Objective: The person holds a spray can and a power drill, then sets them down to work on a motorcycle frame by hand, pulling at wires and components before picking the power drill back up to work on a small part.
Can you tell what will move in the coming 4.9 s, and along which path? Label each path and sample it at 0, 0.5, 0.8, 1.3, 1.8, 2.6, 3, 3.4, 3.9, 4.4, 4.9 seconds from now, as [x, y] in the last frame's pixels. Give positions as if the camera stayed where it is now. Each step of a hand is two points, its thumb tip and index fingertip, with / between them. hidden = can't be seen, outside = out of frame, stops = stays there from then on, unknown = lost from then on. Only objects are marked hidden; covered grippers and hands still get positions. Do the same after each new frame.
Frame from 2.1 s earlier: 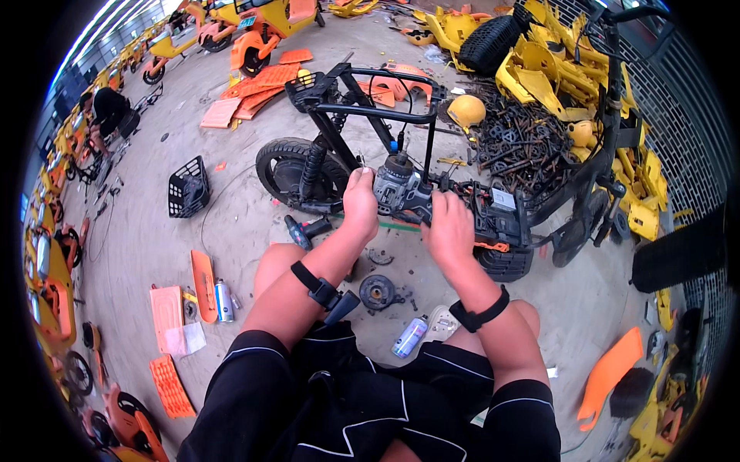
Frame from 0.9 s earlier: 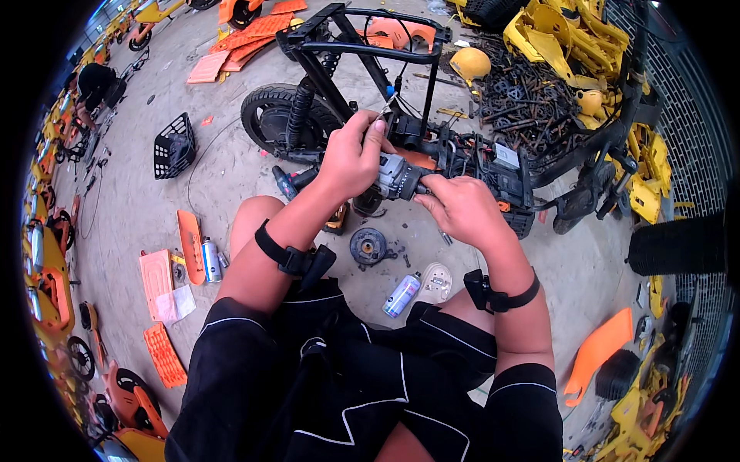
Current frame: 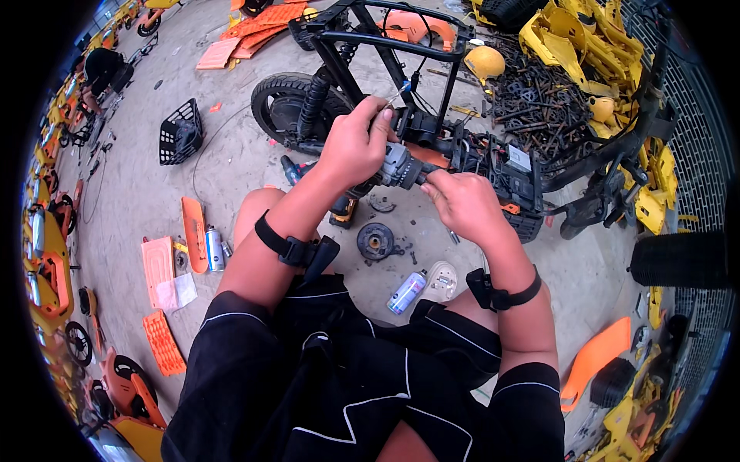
grey and black cordless drill with red battery: [394, 167] [402, 176] [399, 175] [392, 176] [386, 169] [356, 152] [372, 163] [379, 190] [391, 216] [403, 205] [407, 197]
thin metal drill bit: [393, 98] [405, 111] [404, 110] [398, 108] [394, 105] [349, 86] [374, 98] [384, 117] [387, 121] [375, 108] [382, 129]
left hand: [387, 113]/[390, 113] [400, 125]/[400, 123] [395, 124]/[395, 124] [388, 123]/[390, 122] [383, 122]/[386, 117] [345, 102]/[349, 99] [367, 110]/[371, 106] [375, 132]/[379, 129] [381, 127]/[393, 138] [380, 127]/[386, 119] [396, 146]/[398, 145]
right hand: [426, 189]/[434, 181] [421, 199]/[434, 191] [422, 198]/[431, 188] [417, 201]/[420, 185] [411, 192]/[417, 183] [446, 175]/[437, 173] [444, 182]/[435, 185] [449, 213]/[456, 204] [403, 258]/[377, 225] [389, 208]/[391, 219] [395, 194]/[393, 211]

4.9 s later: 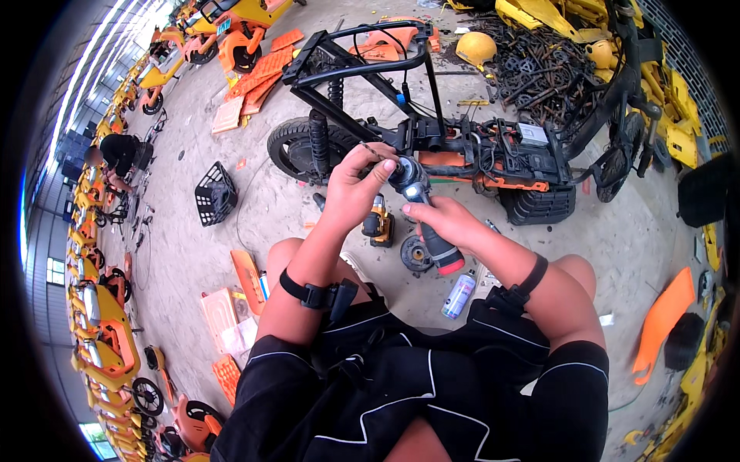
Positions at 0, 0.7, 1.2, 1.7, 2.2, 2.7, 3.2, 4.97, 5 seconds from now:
thin metal drill bit: [372, 151] [386, 164] [382, 166] [384, 160] [388, 165] [382, 167] [381, 169] stops
left hand: [390, 163]/[392, 161] [399, 173]/[399, 161] [393, 169]/[393, 161] [404, 177]/[393, 144] [402, 177]/[398, 154] [396, 174]/[391, 159] [392, 174]/[385, 161] [393, 171]/[393, 161] [393, 171]/[393, 161]
right hand: [406, 207]/[413, 222] [409, 209]/[414, 221] [406, 209]/[417, 218] [416, 194]/[421, 207] [411, 202]/[418, 214] [407, 204]/[413, 213] [406, 206]/[413, 216] [410, 204]/[418, 208] [410, 205]/[417, 208]

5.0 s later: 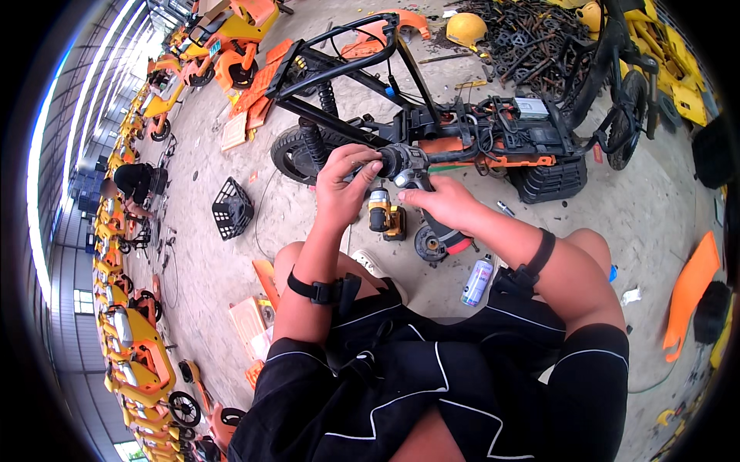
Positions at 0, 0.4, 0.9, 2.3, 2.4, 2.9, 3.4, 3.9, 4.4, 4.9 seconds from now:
grey and black cordless drill with red battery: [419, 185] [419, 183] [421, 185] [537, 141] [539, 142] [546, 143] [543, 141] [536, 128] [528, 125] [511, 115]
thin metal drill bit: [363, 169] [364, 168] [353, 153] hidden hidden hidden hidden hidden hidden hidden
left hand: [378, 166]/[377, 156] [381, 168]/[380, 156] [364, 156]/[367, 151] [459, 260]/[454, 257] [459, 262]/[453, 259] [466, 261]/[460, 260] [486, 248]/[488, 248] [486, 249]/[484, 249] [488, 250]/[487, 250] [440, 243]/[438, 237]
right hand: [402, 196]/[414, 198] [403, 196]/[417, 198] [405, 194]/[421, 202] [547, 78]/[541, 97] [546, 78]/[539, 97] [546, 84]/[539, 101] [539, 85]/[533, 104] [532, 82]/[524, 105] [521, 92]/[514, 121] [499, 83]/[499, 107]

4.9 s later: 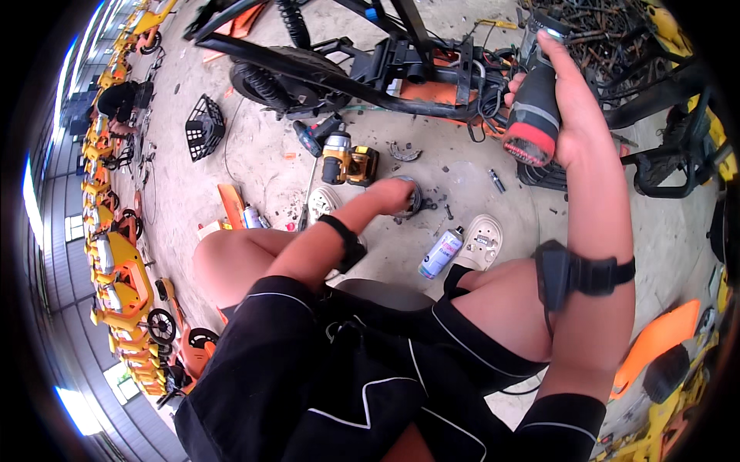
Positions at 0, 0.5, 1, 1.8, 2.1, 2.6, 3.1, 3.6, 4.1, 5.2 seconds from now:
grey and black cordless drill with red battery: [535, 90] [604, 87] [622, 245] [434, 166] [434, 172] [430, 166] [425, 160] [441, 147] [439, 154] [430, 159]
thin metal drill bit: hidden [310, 146] [334, 183] [332, 159] [358, 160] [355, 135] [344, 123] [364, 123] [364, 132] hidden
left hand: [407, 203]/[407, 194] [306, 157]/[309, 144] [338, 199]/[336, 177] [340, 169]/[330, 156] [358, 171]/[354, 157] [351, 149]/[354, 134] [347, 134]/[345, 120] [365, 131]/[366, 119] [368, 139]/[365, 125] [378, 151]/[368, 132]
right hand: [530, 39]/[519, 72] [607, 55]/[591, 60] [674, 234]/[589, 187] [407, 178]/[434, 181] [408, 197]/[434, 183] [402, 172]/[427, 182] [398, 173]/[424, 173] [409, 170]/[443, 162] [414, 181]/[447, 167] [405, 183]/[429, 176]

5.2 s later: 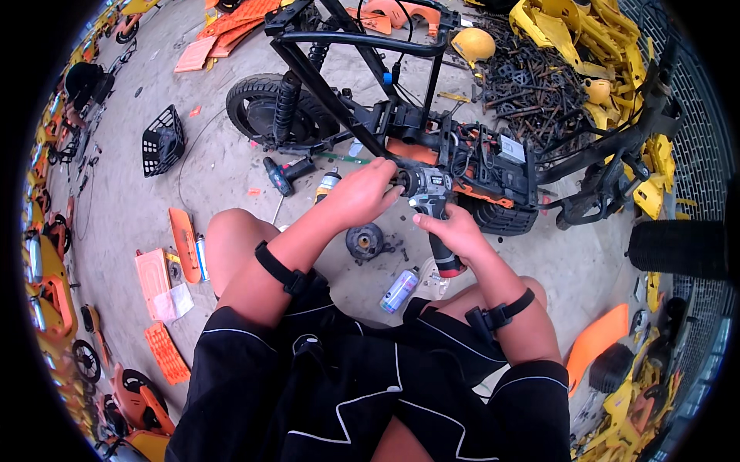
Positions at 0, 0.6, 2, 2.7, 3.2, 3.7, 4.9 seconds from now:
grey and black cordless drill with red battery: [431, 203] [430, 205] [428, 211] [425, 213] [431, 207] [457, 200] [433, 200]
thin metal drill bit: hidden hidden hidden hidden [387, 184] [370, 146] [395, 164]
left hand: [398, 193]/[390, 177] [394, 196]/[387, 178] [391, 196]/[385, 181] [388, 199]/[383, 182] [388, 190]/[383, 178] [364, 153]/[357, 153] [395, 173]/[395, 160]
right hand: [415, 219]/[424, 217] [412, 223]/[425, 217] [413, 232]/[426, 221] [411, 233]/[423, 223] [416, 229]/[428, 220] [436, 213]/[447, 212] [418, 219]/[424, 214]

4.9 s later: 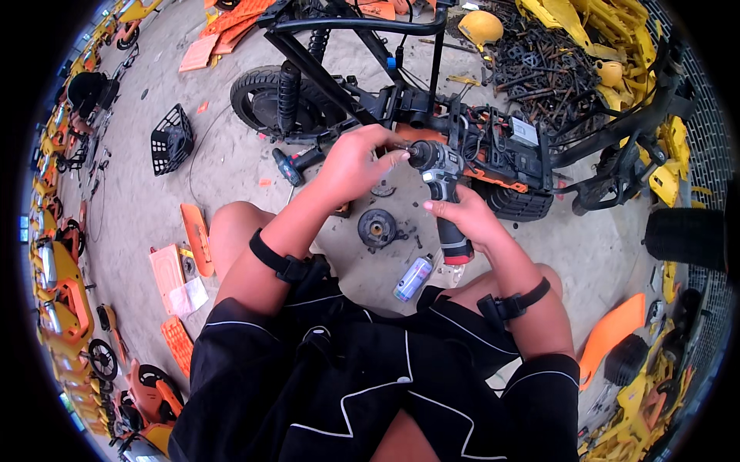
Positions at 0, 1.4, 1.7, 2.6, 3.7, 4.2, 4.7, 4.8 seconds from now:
grey and black cordless drill with red battery: [442, 185] [398, 210] [405, 220] [393, 206] [395, 200] [395, 205] [400, 202] [400, 202]
left hand: [400, 158]/[399, 145] [392, 190]/[394, 172] [399, 197]/[401, 179] [380, 191]/[376, 174] [380, 175]/[376, 170] [377, 169]/[368, 166] [386, 169]/[378, 162] [385, 170]/[377, 163]
right hand: [426, 205]/[433, 200] [411, 197]/[417, 182] [412, 194]/[415, 186] [390, 230]/[403, 198] [405, 237]/[416, 218] [401, 240]/[412, 223] [406, 237]/[414, 220] [406, 235]/[414, 216]

